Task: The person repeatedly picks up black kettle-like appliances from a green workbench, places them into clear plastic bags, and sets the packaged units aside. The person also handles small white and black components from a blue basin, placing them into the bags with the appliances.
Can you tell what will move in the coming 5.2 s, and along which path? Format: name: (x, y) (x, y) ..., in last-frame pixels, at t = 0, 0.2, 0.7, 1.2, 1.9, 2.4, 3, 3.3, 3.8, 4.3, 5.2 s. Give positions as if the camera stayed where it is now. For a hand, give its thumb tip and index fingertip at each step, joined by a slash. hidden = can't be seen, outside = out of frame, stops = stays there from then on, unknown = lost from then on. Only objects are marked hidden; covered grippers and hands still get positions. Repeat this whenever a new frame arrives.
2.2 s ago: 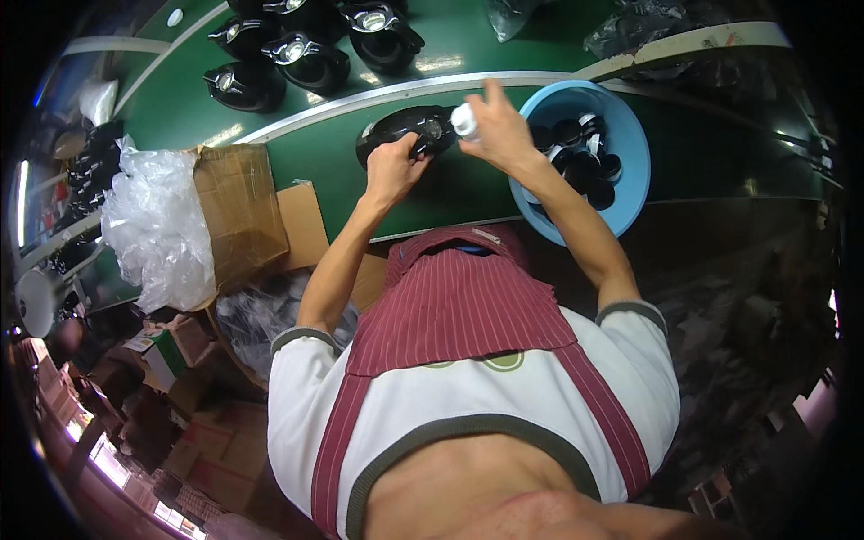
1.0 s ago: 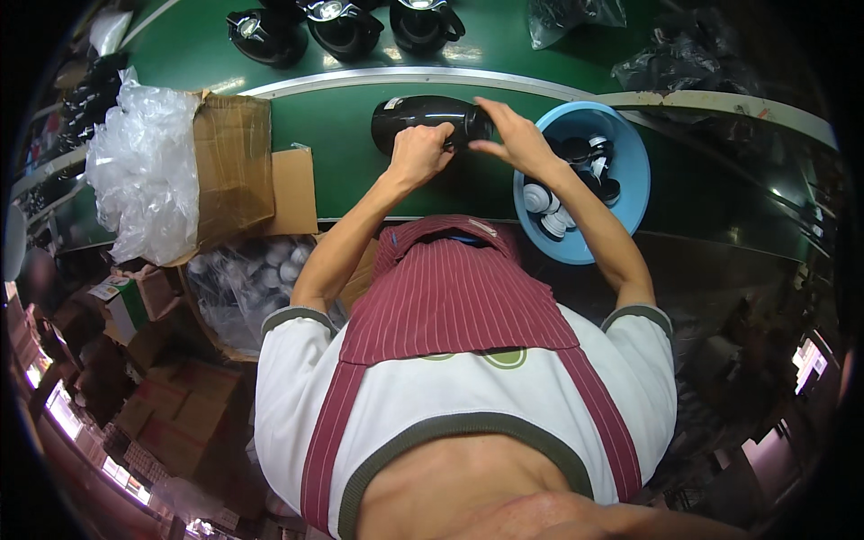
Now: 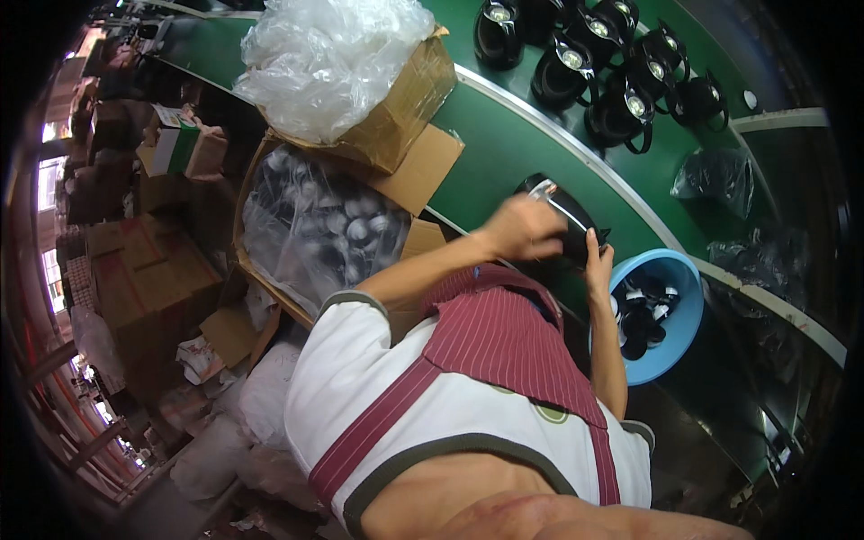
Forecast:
black kettle: (559, 216) (569, 219) (608, 215) (614, 233) (582, 249) (537, 208) (515, 208) (539, 204) (670, 210) (703, 177) (703, 177)
black kettle: (698, 101) (698, 101) (698, 101) (698, 101) (698, 101) (698, 101) (698, 101) (698, 101) (698, 101) (704, 112) (570, 194)
black and white lid: (594, 247) (609, 244) (630, 267) hidden hidden hidden (541, 243) (596, 242) (677, 241) (719, 173) (719, 173)
clear plastic bag: hidden (365, 68) (495, 173) (529, 177) (515, 164) (478, 151) (490, 140) (528, 138) (664, 208) (701, 182) (701, 182)
left hand: (556, 247)/(561, 228) (408, 55)/(388, 48) (558, 163)/(553, 156) (488, 220)/(516, 186) (536, 191)/(528, 191) (490, 171)/(496, 174) (499, 158)/(500, 150) (538, 190)/(535, 185) (648, 236)/(645, 236) (726, 133)/(708, 128) (558, 210)/(558, 191)
right hand: (590, 230)/(592, 239) (600, 231)/(613, 237) (642, 249)/(632, 254) (646, 277)/(630, 275) (620, 299)/(602, 277) (579, 229)/(559, 228) (525, 254)/(550, 219) (564, 222)/(554, 222) (660, 228)/(691, 241) (698, 199)/(715, 195) (630, 278)/(645, 266)

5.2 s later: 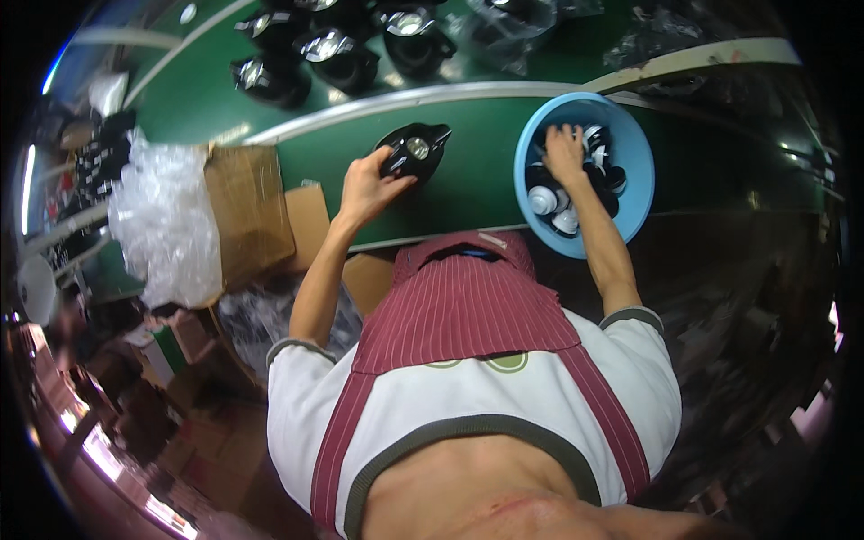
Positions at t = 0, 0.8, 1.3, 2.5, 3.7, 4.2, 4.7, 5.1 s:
black kettle: (412, 153) (399, 168) (403, 170) (424, 189) (454, 157) (452, 173) (394, 187) (381, 206)
black and white lid: hidden (446, 154) (452, 156) (479, 189) (506, 181) (478, 185) (448, 190) (422, 193)
clear plastic bag: hidden hidden hidden hidden (339, 167) (354, 170) (321, 195) (316, 203)
left hand: (410, 177)/(397, 161) (429, 181)/(421, 163) (435, 188)/(429, 170) (219, 166)/(184, 184) (400, 177)/(359, 148) (369, 167)/(376, 164) (339, 190)/(346, 182) (360, 190)/(356, 187)
right hand: (549, 156)/(552, 134) (458, 164)/(434, 132) (445, 140)/(460, 132) (464, 170)/(472, 181) (502, 168)/(504, 176) (516, 180)/(494, 180) (437, 182)/(439, 180) (406, 206)/(423, 185)

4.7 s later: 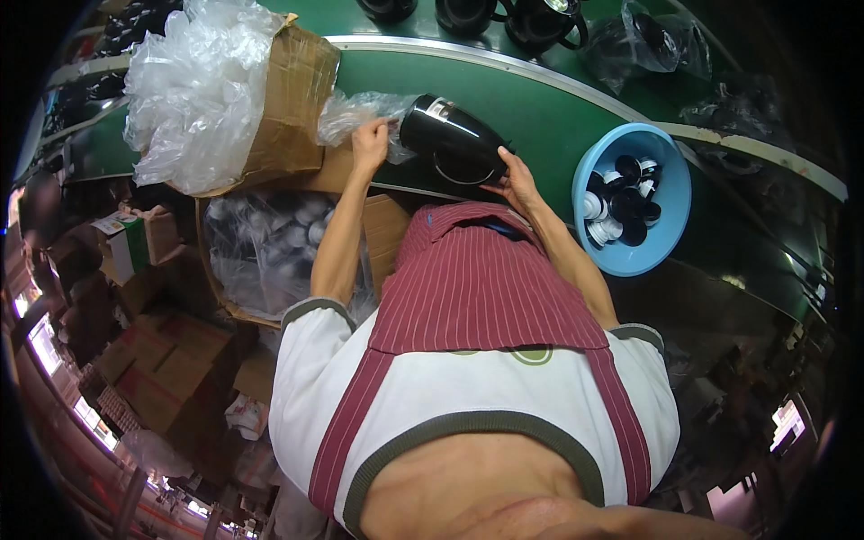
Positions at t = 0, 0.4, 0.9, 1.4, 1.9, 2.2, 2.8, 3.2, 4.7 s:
black kettle: (454, 138) (435, 152) (566, 95) outside hidden hidden hidden hidden outside
black kettle: (543, 23) (543, 23) (543, 23) (554, 16) (534, 78) (515, 96) (514, 102) (522, 107) (507, 136)
black and white lid: (504, 161) (481, 154) (570, 43) outside hidden hidden hidden hidden hidden
black and white lid: hidden hidden hidden hidden hidden (599, 174) (553, 109) (569, 128) (556, 157)
clear plastic bag: (365, 121) (371, 124) (572, 88) outside hidden hidden hidden hidden outside
left hand: (387, 122)/(396, 117) (424, 128)/(420, 123) (558, 190)/(575, 184) (581, 60)/(562, 40) (522, 98)/(502, 90) (505, 122)/(492, 112) (517, 130)/(509, 120) (530, 137)/(527, 127) (340, 41)/(331, 45)
right hand: (499, 149)/(494, 148) (463, 160)/(481, 147) (605, 152)/(589, 133) outside (601, 168)/(612, 154) (593, 171)/(594, 166) (551, 123)/(565, 99) (577, 111)/(573, 143) (536, 152)/(551, 144)

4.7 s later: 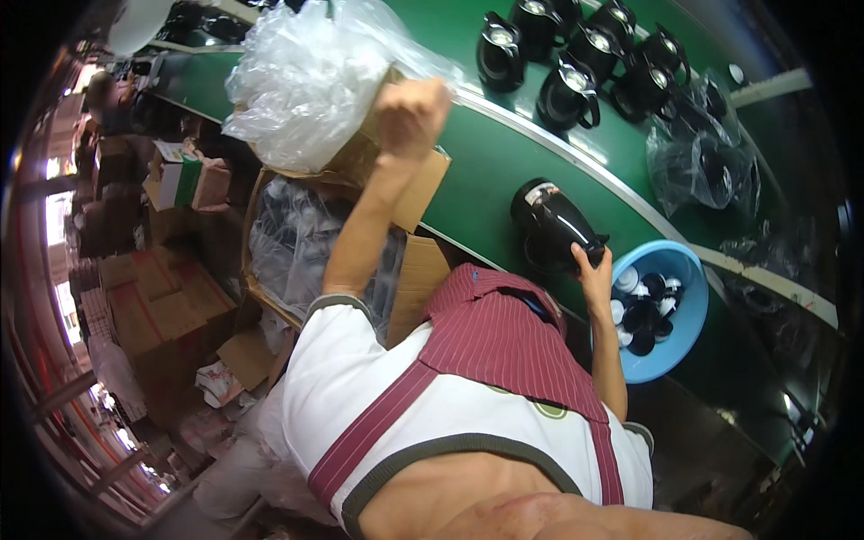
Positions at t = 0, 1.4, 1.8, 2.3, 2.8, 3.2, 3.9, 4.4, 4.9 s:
black kettle: (555, 224) (537, 246) (527, 228) (526, 214) (643, 186) (658, 152) stops
black kettle: (643, 89) (643, 89) (643, 89) (643, 89) (643, 89) (646, 90) (624, 103) (522, 200) (523, 208)
black and white lid: (591, 255) (576, 287) (559, 270) (555, 248) (655, 206) (673, 144) stops
black and white lid: hidden hidden hidden hidden hidden hidden (652, 275) (571, 218) (573, 227)
clear plastic bag: (412, 61) (487, 180) (461, 184) (504, 184) (635, 190) (654, 158) stops
left hand: (444, 91)/(436, 92) (497, 204)/(500, 203) (481, 195)/(479, 206) (523, 242)/(516, 237) (611, 190)/(607, 190) (668, 105)/(664, 112) (609, 133)/(607, 110) (535, 226)/(539, 210) (539, 231)/(547, 217)
right hand: (575, 246)/(592, 243) (581, 273)/(573, 267) (564, 256)/(555, 253) (553, 247)/(557, 241) (636, 193)/(670, 201) (674, 182)/(682, 180) (638, 278)/(666, 266) (576, 234)/(581, 192) (574, 248)/(576, 209)

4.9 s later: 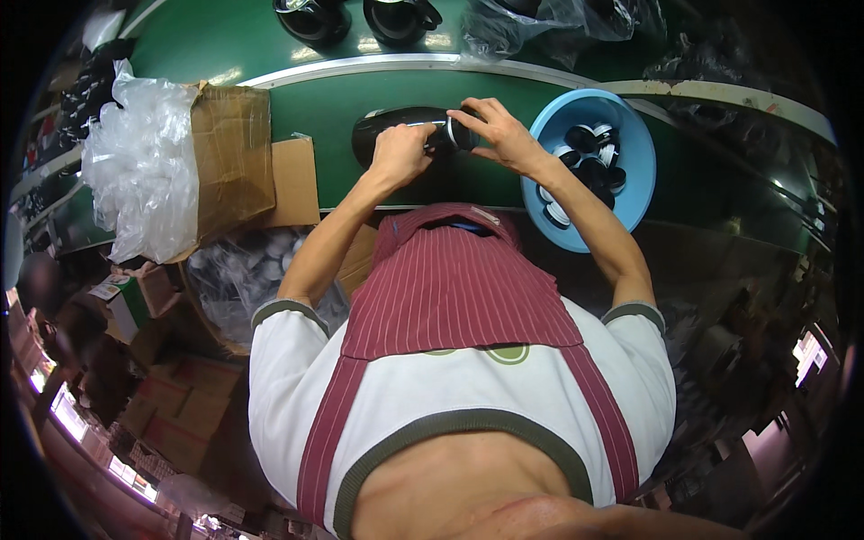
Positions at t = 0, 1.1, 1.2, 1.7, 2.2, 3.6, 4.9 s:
black kettle: (402, 139) (408, 150) (416, 155) (414, 162) (447, 143) (423, 157) (470, 148)
black and white lid: (460, 131) (466, 156) (473, 165) (468, 179) (497, 168) (474, 185) (500, 193)
clear plastic bag: hidden hidden hidden hidden (287, 71) (382, 104) (364, 162)
clear plastic bag: hidden hidden hidden hidden (321, 61) (381, 76) (387, 112)
left hand: (430, 152)/(430, 135) (437, 173)/(438, 162) (449, 184)/(448, 180) (224, 89)/(196, 97) (347, 87)/(336, 84) (382, 135)/(375, 130) (416, 184)/(403, 165)
right hand: (475, 150)/(452, 113) (460, 146)/(467, 156) (477, 146)/(477, 175) (461, 150)/(454, 165) (487, 148)/(489, 153) (479, 158)/(458, 164) (516, 168)/(491, 169)

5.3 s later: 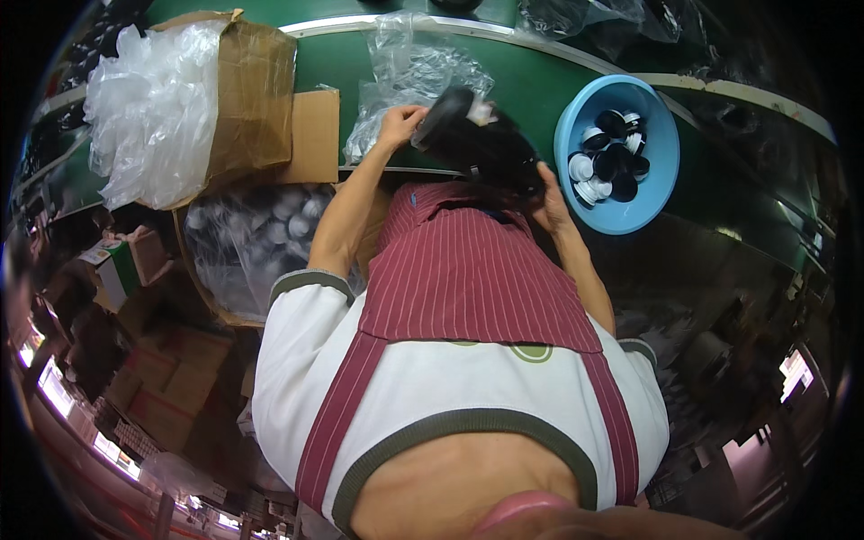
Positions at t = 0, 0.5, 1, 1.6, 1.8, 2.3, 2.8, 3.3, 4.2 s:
black kettle: (478, 142) (433, 142) (475, 72) outside outside outside outside hidden hidden
black kettle: outside outside outside outside outside outside outside (441, 72) (441, 73)
black and white lid: (511, 160) (485, 154) (536, 29) outside outside outside outside hidden hidden
black and white lid: hidden hidden hidden hidden hidden hidden (619, 124) (567, 83) (515, 91)
clear plastic bag: (378, 124) (365, 117) (481, 64) outside outside outside outside hidden hidden
left hand: (422, 111)/(422, 111) (384, 104)/(387, 101) (513, 185)/(539, 171) (536, 15)/(543, 1) outside unknown
right hand: (540, 159)/(512, 152) (464, 168)/(487, 132) (526, 114)/(488, 100) outside outside (631, 149)/(639, 143) (607, 126)/(628, 118) (550, 105)/(586, 61) (517, 79)/(518, 95)

